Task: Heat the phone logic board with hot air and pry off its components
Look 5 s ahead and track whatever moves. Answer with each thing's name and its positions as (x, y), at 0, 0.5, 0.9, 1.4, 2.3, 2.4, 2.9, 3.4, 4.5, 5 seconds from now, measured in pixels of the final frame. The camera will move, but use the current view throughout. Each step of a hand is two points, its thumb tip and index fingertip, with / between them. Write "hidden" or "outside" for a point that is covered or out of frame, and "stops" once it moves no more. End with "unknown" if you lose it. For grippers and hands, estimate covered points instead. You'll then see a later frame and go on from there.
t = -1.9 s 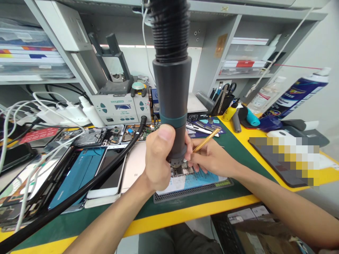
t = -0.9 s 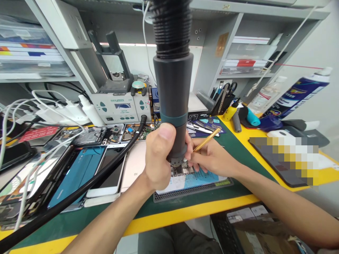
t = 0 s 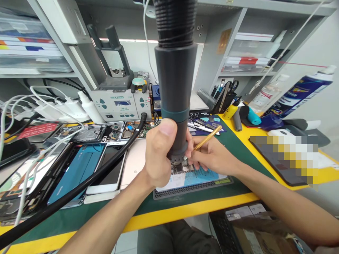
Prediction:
dark hot air gun with teal ring: (175, 114) (175, 114) (175, 114) (175, 115) (186, 116) (182, 113) (180, 106) (195, 111) (171, 112) (176, 115)
left hand: (178, 117)/(199, 140) (174, 111)/(201, 139) (176, 116)/(202, 141) (182, 111)/(205, 140) (186, 116)/(205, 144) (182, 112)/(203, 142) (175, 106)/(198, 139) (195, 110)/(210, 142) (170, 115)/(195, 139) (171, 120)/(199, 143)

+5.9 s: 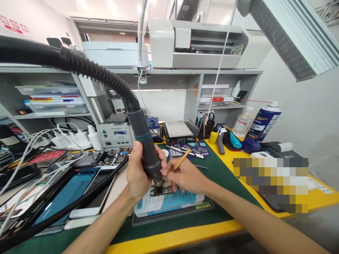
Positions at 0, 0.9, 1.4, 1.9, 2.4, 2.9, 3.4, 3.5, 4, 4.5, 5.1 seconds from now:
dark hot air gun with teal ring: (143, 138) (147, 137) (142, 140) (142, 137) (142, 138) (141, 137) (134, 142) (135, 141) (126, 139) (125, 140) (126, 143)
left hand: (140, 138)/(164, 159) (141, 138)/(165, 157) (133, 142)/(161, 159) (130, 142)/(162, 159) (129, 143)/(160, 161) (130, 141)/(160, 159) (122, 139)/(155, 160) (121, 137)/(156, 160) (113, 132)/(145, 156) (112, 134)/(145, 155) (112, 136)/(146, 157)
right hand: (167, 178)/(167, 177) (166, 178)/(167, 175) (163, 177)/(166, 177) (163, 178)/(166, 177) (162, 176)/(166, 178) (161, 176)/(167, 176) (159, 177)/(164, 178) (160, 177)/(164, 177) (162, 176)/(164, 178) (165, 175)/(166, 176) (166, 174)/(168, 175)

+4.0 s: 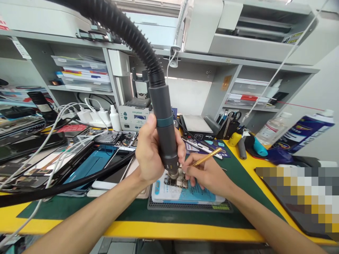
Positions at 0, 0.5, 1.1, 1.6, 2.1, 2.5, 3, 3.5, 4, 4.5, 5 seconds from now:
left hand: (153, 111)/(182, 144) (150, 113)/(181, 143) (151, 115)/(183, 146) (147, 114)/(179, 144) (149, 115)/(181, 143) (147, 113)/(176, 141) (146, 113)/(175, 140) (148, 113)/(178, 142) stops

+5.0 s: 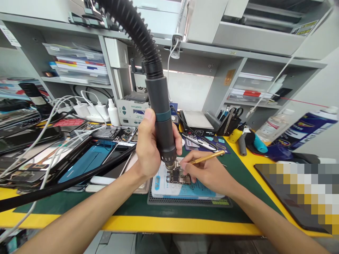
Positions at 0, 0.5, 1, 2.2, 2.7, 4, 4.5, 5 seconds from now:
left hand: (151, 106)/(182, 137) (150, 106)/(183, 138) (150, 107)/(182, 138) (151, 106)/(183, 139) (150, 107)/(182, 140) (150, 106)/(182, 140) (148, 107)/(182, 140) (141, 106)/(182, 141)

